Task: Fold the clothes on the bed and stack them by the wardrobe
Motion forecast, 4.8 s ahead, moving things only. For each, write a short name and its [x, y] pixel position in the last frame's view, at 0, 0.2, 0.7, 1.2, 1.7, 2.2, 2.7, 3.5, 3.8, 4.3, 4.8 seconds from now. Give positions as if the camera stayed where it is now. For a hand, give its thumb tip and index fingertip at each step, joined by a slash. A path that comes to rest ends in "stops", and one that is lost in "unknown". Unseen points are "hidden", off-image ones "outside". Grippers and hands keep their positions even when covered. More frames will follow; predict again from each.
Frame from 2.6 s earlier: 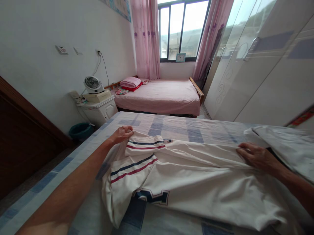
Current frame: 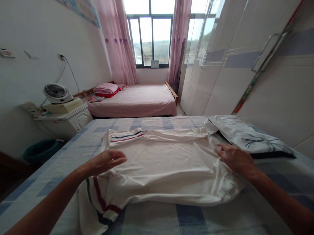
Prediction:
left hand: [126, 160]/[125, 164] [136, 146]/[138, 145] [170, 142]/[171, 133] unknown
right hand: [219, 150]/[216, 150] [207, 138]/[212, 140] [211, 136]/[211, 139] [212, 136]/[212, 137] [217, 150]/[219, 154] [203, 126]/[205, 128] [211, 129]/[212, 130] [210, 118]/[206, 121] [210, 119]/[209, 122] [209, 136]/[208, 138] [209, 136]/[203, 132]

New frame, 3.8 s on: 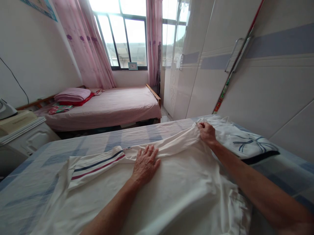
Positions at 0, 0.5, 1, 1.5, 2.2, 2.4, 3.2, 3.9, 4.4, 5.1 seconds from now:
white T-shirt with striped sleeves and letter R: [155, 181] [155, 183] [155, 184] [157, 185] [147, 188] [151, 189] [151, 182] [149, 183] [151, 183] [142, 185]
left hand: [159, 160]/[158, 150] [159, 160]/[158, 150] [159, 160]/[158, 150] [155, 155]/[156, 157] [159, 161]/[157, 160] [148, 166]/[148, 163] [62, 169]/[62, 171] [68, 162]/[66, 167] [72, 163]/[70, 169] [68, 163]/[60, 172]
right hand: [199, 124]/[198, 127] [200, 143]/[200, 145] [201, 144]/[195, 140] [205, 145]/[202, 144] [185, 149]/[182, 143] [182, 145]/[180, 139] [156, 163]/[154, 154] [157, 164]/[154, 155] [151, 161]/[148, 154] [114, 170]/[105, 160]

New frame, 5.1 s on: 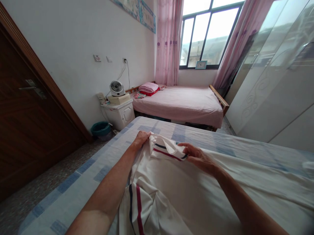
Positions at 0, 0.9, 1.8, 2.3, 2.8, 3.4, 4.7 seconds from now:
white T-shirt with striped sleeves and letter R: [209, 189] [203, 187] [201, 190] [204, 191] [209, 198] [211, 192] [208, 191]
left hand: [152, 135]/[148, 138] [152, 132]/[149, 135] [149, 133]/[150, 131] [157, 143]/[157, 136] [152, 154]/[163, 147] [162, 143]/[160, 143] [166, 153]/[169, 150]
right hand: [186, 159]/[179, 146] [197, 148]/[196, 150] [199, 147]/[197, 148] [223, 159]/[222, 150] [184, 171]/[176, 166] [190, 153]/[188, 150] [194, 165]/[187, 165]

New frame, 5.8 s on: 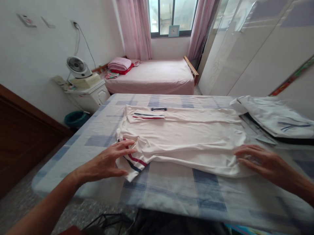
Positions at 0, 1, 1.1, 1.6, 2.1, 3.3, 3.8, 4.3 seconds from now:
white T-shirt with striped sleeves and letter R: [179, 136] [183, 125] [182, 125] [179, 126] [181, 128] [185, 129] [188, 136] [187, 143]
left hand: [127, 169]/[137, 153] [138, 112]/[138, 114] [136, 112]/[136, 118] [139, 136]/[135, 133] [131, 127]/[128, 128] [142, 125]/[142, 127] [129, 142]/[129, 133] [120, 167]/[120, 163]
right hand: [239, 162]/[234, 157] [243, 109]/[242, 110] [238, 112]/[239, 111] [241, 138]/[241, 140] [260, 142]/[258, 144] [244, 125]/[243, 127] [300, 153]/[292, 148] [301, 195]/[291, 187]

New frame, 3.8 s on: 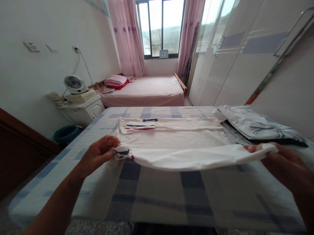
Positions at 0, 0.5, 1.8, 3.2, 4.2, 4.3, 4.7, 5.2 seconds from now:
white T-shirt with striped sleeves and letter R: [174, 142] [175, 149] [174, 137] [170, 133] [168, 133] [169, 134] [172, 136] [174, 137]
left hand: [118, 151]/[119, 143] [108, 176]/[109, 173] [139, 130]/[138, 124] [155, 141]/[156, 134] [155, 142]/[157, 134] [156, 142]/[157, 134] [123, 125]/[125, 121] [124, 126]/[120, 131]
right hand: [263, 151]/[259, 147] [273, 189]/[267, 183] [221, 133]/[223, 130] [245, 152]/[241, 152] [203, 140]/[204, 132] [212, 139]/[213, 132] [220, 132]/[219, 131] [219, 132]/[221, 133]

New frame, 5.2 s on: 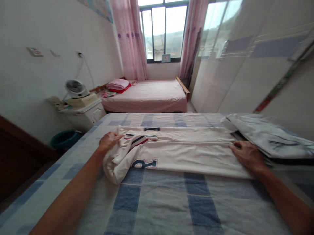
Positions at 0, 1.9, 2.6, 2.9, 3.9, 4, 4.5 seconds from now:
white T-shirt with striped sleeves and letter R: [179, 150] [175, 151] [174, 151] [172, 149] [173, 146] stops
left hand: [124, 135]/[119, 141] [126, 125]/[127, 127] [130, 126]/[130, 128] [130, 123]/[130, 125] [111, 163]/[114, 161] [102, 176]/[114, 163] [109, 155]/[108, 155]
right hand: [232, 145]/[234, 147] [207, 127]/[205, 126] [210, 127]/[210, 128] [209, 126]/[208, 124] [190, 148]/[185, 139] [176, 148]/[171, 142] [140, 140]/[143, 137]

